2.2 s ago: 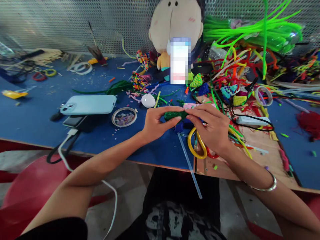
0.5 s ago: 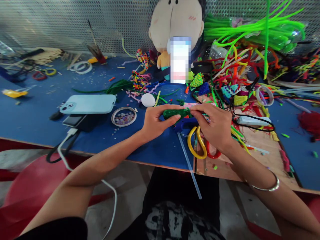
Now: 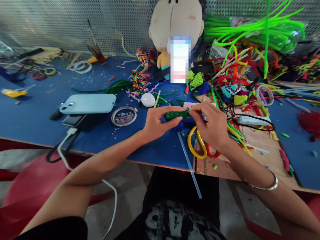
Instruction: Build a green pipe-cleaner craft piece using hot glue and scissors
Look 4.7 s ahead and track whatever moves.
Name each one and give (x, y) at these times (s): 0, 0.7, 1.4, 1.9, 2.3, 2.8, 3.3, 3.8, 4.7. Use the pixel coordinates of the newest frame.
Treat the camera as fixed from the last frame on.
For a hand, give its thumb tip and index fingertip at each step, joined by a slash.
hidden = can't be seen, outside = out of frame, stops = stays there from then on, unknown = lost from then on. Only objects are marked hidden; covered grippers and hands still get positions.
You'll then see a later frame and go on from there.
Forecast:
right hand: (193, 110)/(190, 115) (197, 108)/(190, 107) (200, 107)/(195, 108) (193, 112)/(189, 113) (189, 114)/(187, 118) (198, 105)/(200, 117) (190, 114)/(187, 119) (192, 116)/(200, 127) (189, 117)/(189, 114)

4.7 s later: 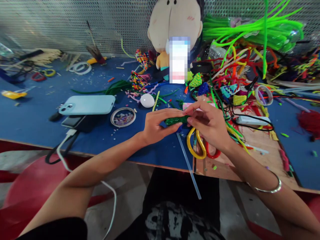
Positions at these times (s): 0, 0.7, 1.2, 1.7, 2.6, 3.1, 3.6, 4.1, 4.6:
dark green pipe-cleaner craft piece: (176, 121) (175, 124) (173, 124) (174, 123) (176, 112) (183, 110) (183, 111) (184, 112) (192, 115)
left hand: (182, 123)/(187, 116) (183, 127)/(189, 120) (184, 127)/(189, 120) (185, 126)/(187, 120) (180, 116)/(185, 106) (181, 119)/(178, 111) (173, 102)/(173, 99) (174, 104)/(171, 102) (175, 106)/(172, 107)
right hand: (187, 118)/(187, 115) (181, 122)/(185, 121) (181, 123)/(177, 124) (183, 121)/(181, 125) (184, 115)/(183, 107) (188, 113)/(183, 109) (181, 116)/(184, 103) (184, 114)/(185, 94) (194, 117)/(183, 104)

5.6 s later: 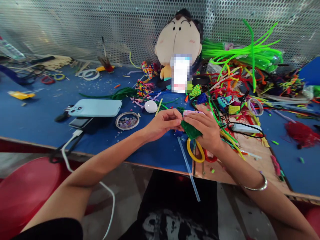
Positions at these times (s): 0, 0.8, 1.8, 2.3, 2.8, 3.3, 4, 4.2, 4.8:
dark green pipe-cleaner craft piece: (191, 129) (191, 129) (192, 128) (201, 148) (233, 159) (230, 159) (229, 161) (228, 162) (229, 153)
left hand: (183, 122)/(180, 121) (183, 122)/(180, 121) (183, 120)/(180, 118) (182, 119)/(181, 121) (182, 120)/(181, 122) (182, 121)/(181, 124) (182, 122)/(182, 124) (182, 122)/(182, 124) (188, 135)/(188, 133)
right hand: (189, 125)/(180, 120) (193, 129)/(180, 122) (195, 129)/(180, 120) (207, 143)/(194, 148) (241, 157)/(231, 161) (234, 154)/(230, 159) (234, 154)/(230, 161) (234, 153)/(229, 160) (232, 153)/(217, 154)

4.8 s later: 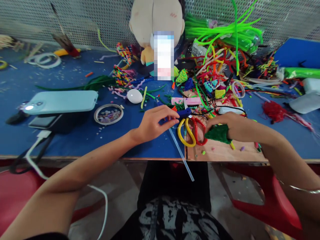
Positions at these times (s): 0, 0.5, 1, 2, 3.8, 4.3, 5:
dark green pipe-cleaner craft piece: (218, 133) (191, 126) (182, 117) (226, 133) hidden (211, 135) (204, 126)
left hand: (178, 121)/(178, 119) (182, 132)/(186, 124) (176, 117)/(179, 106) (171, 109)/(176, 107) (181, 127)/(183, 126) (181, 127)/(183, 126) (179, 122)/(183, 120)
right hand: (220, 133)/(207, 137) (180, 128)/(182, 129) (172, 112)/(171, 115) (229, 129)/(220, 135) unknown

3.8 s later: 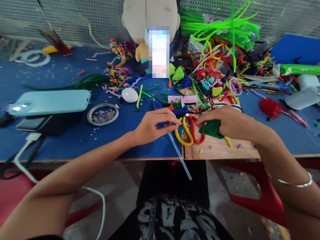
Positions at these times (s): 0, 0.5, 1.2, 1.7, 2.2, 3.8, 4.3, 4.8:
dark green pipe-cleaner craft piece: hidden (208, 133) (201, 125) (179, 102) (175, 100) (174, 87) (172, 87) (175, 81)
left hand: (178, 126)/(180, 124) (178, 126)/(180, 125) (176, 121)/(179, 119) (173, 112)/(172, 96) (165, 103)/(168, 92) (153, 91)/(159, 92) stops

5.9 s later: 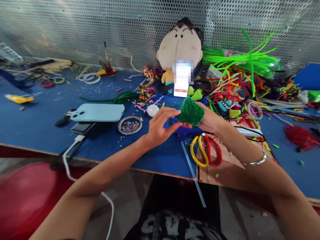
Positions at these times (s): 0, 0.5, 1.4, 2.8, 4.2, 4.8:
dark green pipe-cleaner craft piece: (191, 112) (190, 113) (184, 120) (181, 117) (185, 133) (184, 135)
scissors with red and yellow handles: (203, 142) (203, 142) (203, 142) (232, 155) (212, 138) (210, 137)
left hand: (181, 122)/(180, 114) (181, 122)/(180, 114) (184, 130)/(188, 113) (188, 126)/(181, 115) (193, 149)/(198, 131) (193, 148)/(197, 131)
right hand: (180, 105)/(178, 110) (180, 108)/(183, 115) (177, 120)/(182, 126) (233, 161)/(232, 145) (208, 142)/(207, 129) (208, 139)/(206, 128)

